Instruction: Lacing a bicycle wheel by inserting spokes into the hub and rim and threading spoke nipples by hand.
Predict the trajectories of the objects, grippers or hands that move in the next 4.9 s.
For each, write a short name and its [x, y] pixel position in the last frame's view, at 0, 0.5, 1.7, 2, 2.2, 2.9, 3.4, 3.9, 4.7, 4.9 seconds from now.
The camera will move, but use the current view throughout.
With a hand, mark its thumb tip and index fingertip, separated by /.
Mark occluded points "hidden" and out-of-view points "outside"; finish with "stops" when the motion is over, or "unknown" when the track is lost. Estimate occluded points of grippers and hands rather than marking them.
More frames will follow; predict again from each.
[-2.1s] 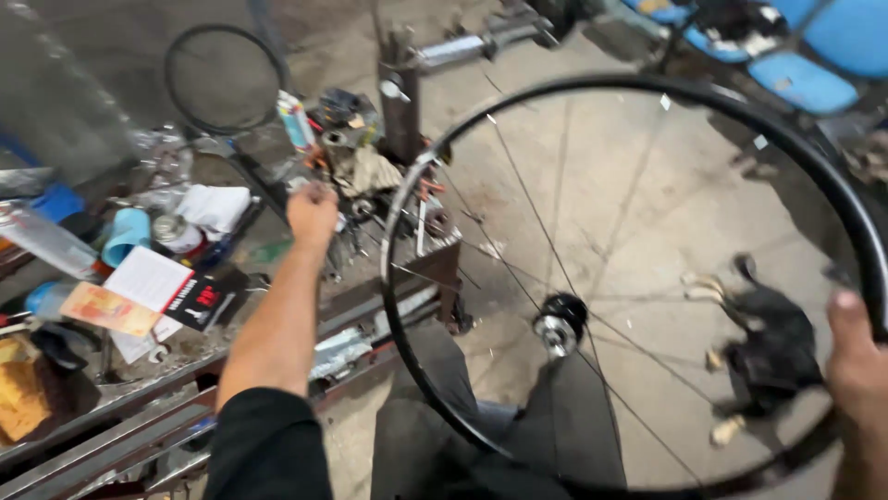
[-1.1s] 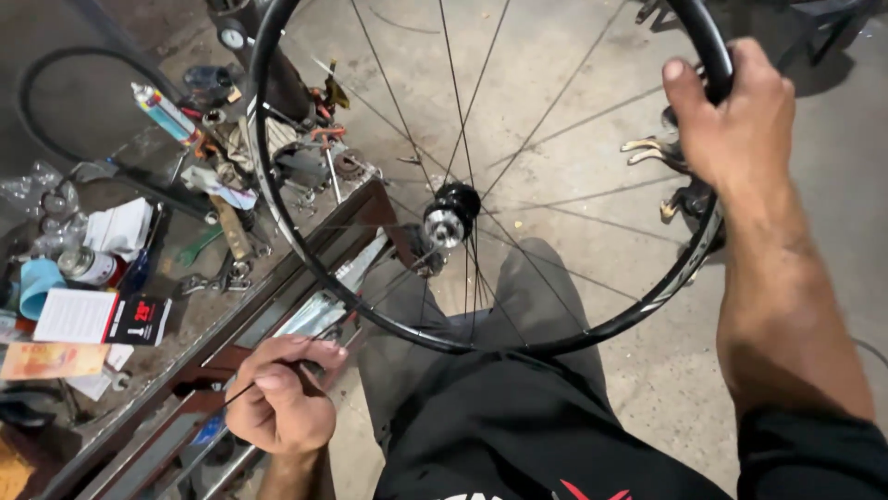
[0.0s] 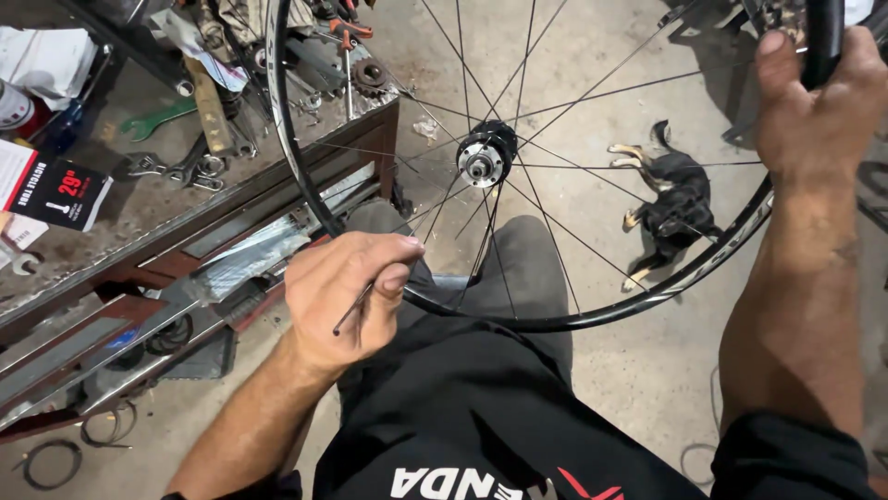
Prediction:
black bicycle wheel: [541, 90] [537, 86] [551, 83] [539, 92] [544, 89] [544, 78] [542, 79] [560, 76] [572, 81] [526, 92]
thin black spoke: [402, 253] [432, 230] [472, 213] [478, 216] [481, 139] hidden hidden hidden hidden [515, 44]
left hand: [396, 272]/[416, 249] [432, 274]/[444, 243] [487, 246]/[493, 188] [483, 194]/[480, 180] [493, 155]/[487, 142] [469, 140]/[469, 132] [458, 156]/[461, 147] [498, 147]/[477, 134] [484, 89]/[465, 57] [488, 111]/[481, 110]
right hand: [778, 35]/[807, 69] [788, 42]/[811, 71] [797, 58]/[815, 93] [791, 46]/[819, 87] [799, 52]/[833, 100] [779, 55]/[837, 85] [774, 53]/[839, 51] [773, 61]/[843, 65] [776, 60]/[865, 41] [812, 73]/[858, 30]

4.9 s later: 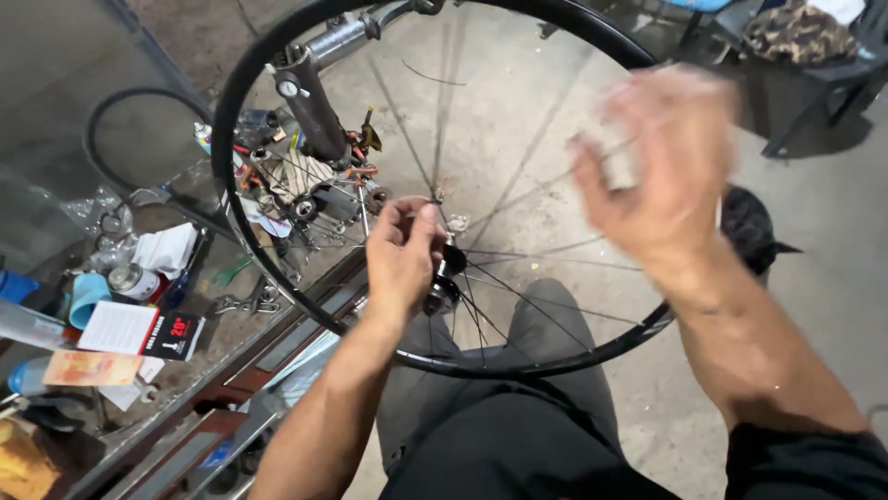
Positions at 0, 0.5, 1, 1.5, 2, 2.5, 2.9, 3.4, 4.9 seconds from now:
black bicycle wheel: [458, 187] [480, 204] [486, 220] [476, 223] [483, 218] [491, 221] [492, 204] [493, 188] [526, 199]
thin black spoke: [438, 160] [481, 135] [517, 135] [466, 128] [445, 134] [423, 115] hidden hidden hidden
left hand: [432, 208]/[430, 208] [471, 210]/[470, 198] [481, 206]/[484, 193] [471, 212]/[472, 195] [449, 179]/[444, 138] [424, 119]/[419, 64] [505, 204]/[522, 201] [552, 271]/[540, 272] [290, 227]/[272, 227]
right hand: [573, 137]/[597, 103] [492, 84]/[491, 65] [551, 68]/[543, 58] [470, 122]/[462, 85] [572, 15]/[575, 17] [567, 14]/[571, 22] outside outside/[529, 28] [664, 49]/[658, 71]

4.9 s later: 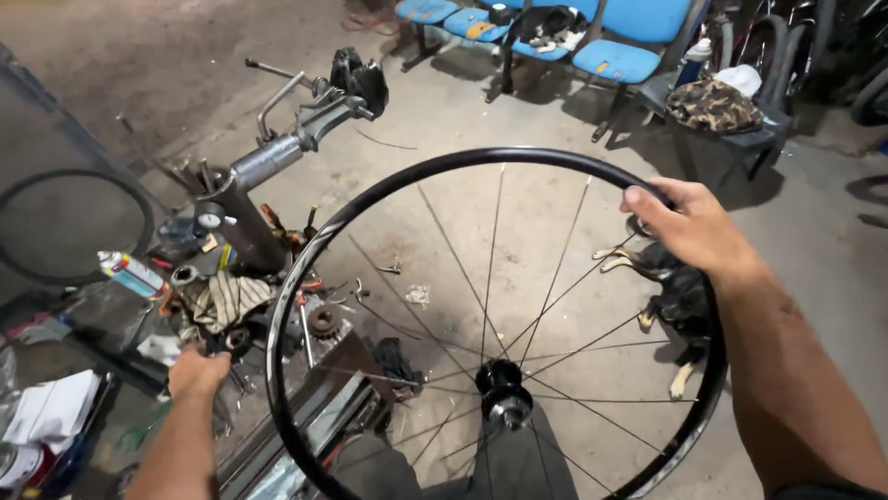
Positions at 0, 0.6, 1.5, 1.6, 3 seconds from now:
black bicycle wheel: [497, 347] [492, 361] [515, 356] [471, 341] [472, 332]
left hand: [227, 358]/[206, 357] [224, 344]/[209, 361] [155, 456]/[164, 429] [147, 480]/[128, 435] outside
right hand: [623, 197]/[618, 213] [641, 215]/[647, 229] [606, 203]/[622, 227] [607, 221]/[625, 248] [581, 216]/[610, 240]

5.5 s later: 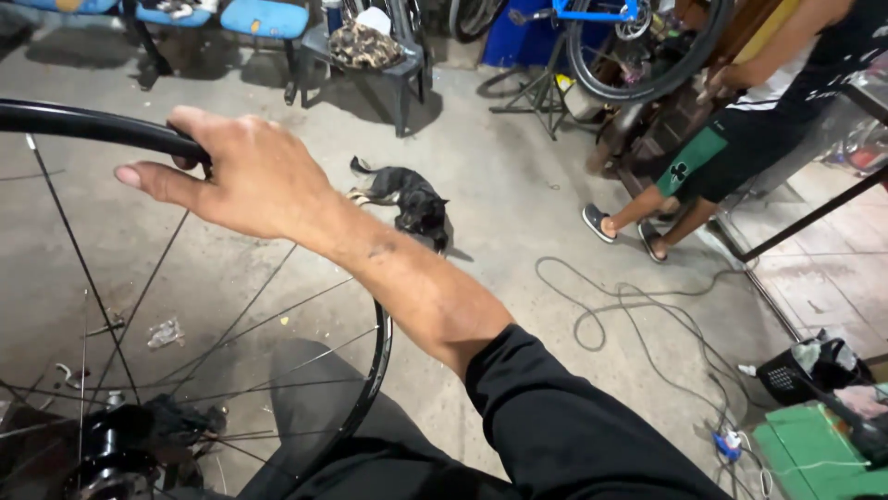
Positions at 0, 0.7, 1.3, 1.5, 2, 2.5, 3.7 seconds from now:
black bicycle wheel: [125, 340] [98, 343] [57, 359] [61, 354] [82, 362] [107, 378] [93, 401]
thin black spoke: hidden hidden [39, 338] outside outside outside outside
right hand: [132, 184]/[186, 167] [124, 195]/[174, 175] [149, 182]/[210, 181] [166, 175]/[214, 161] outside outside outside

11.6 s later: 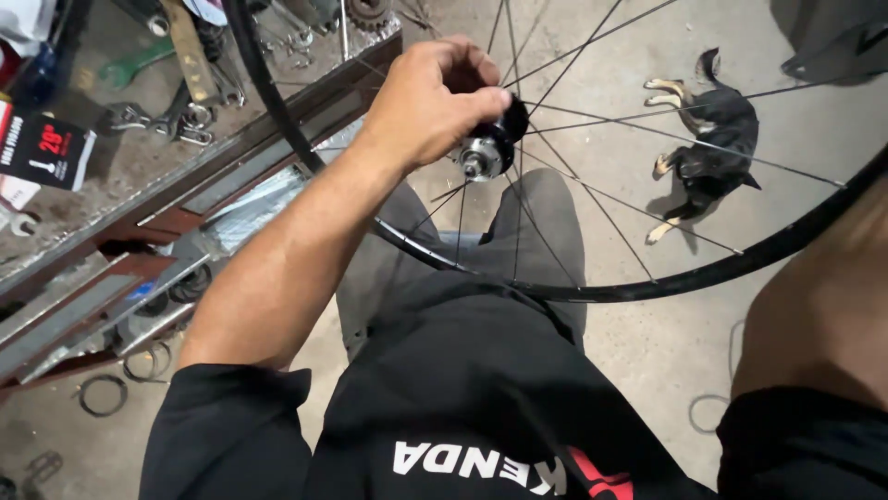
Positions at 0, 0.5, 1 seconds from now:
black bicycle wheel: hidden [575, 63] [588, 39]
thin black spoke: [479, 167] [528, 34] outside
left hand: [505, 101]/[494, 92] [524, 59]/[521, 17] [529, 72]/[533, 41]

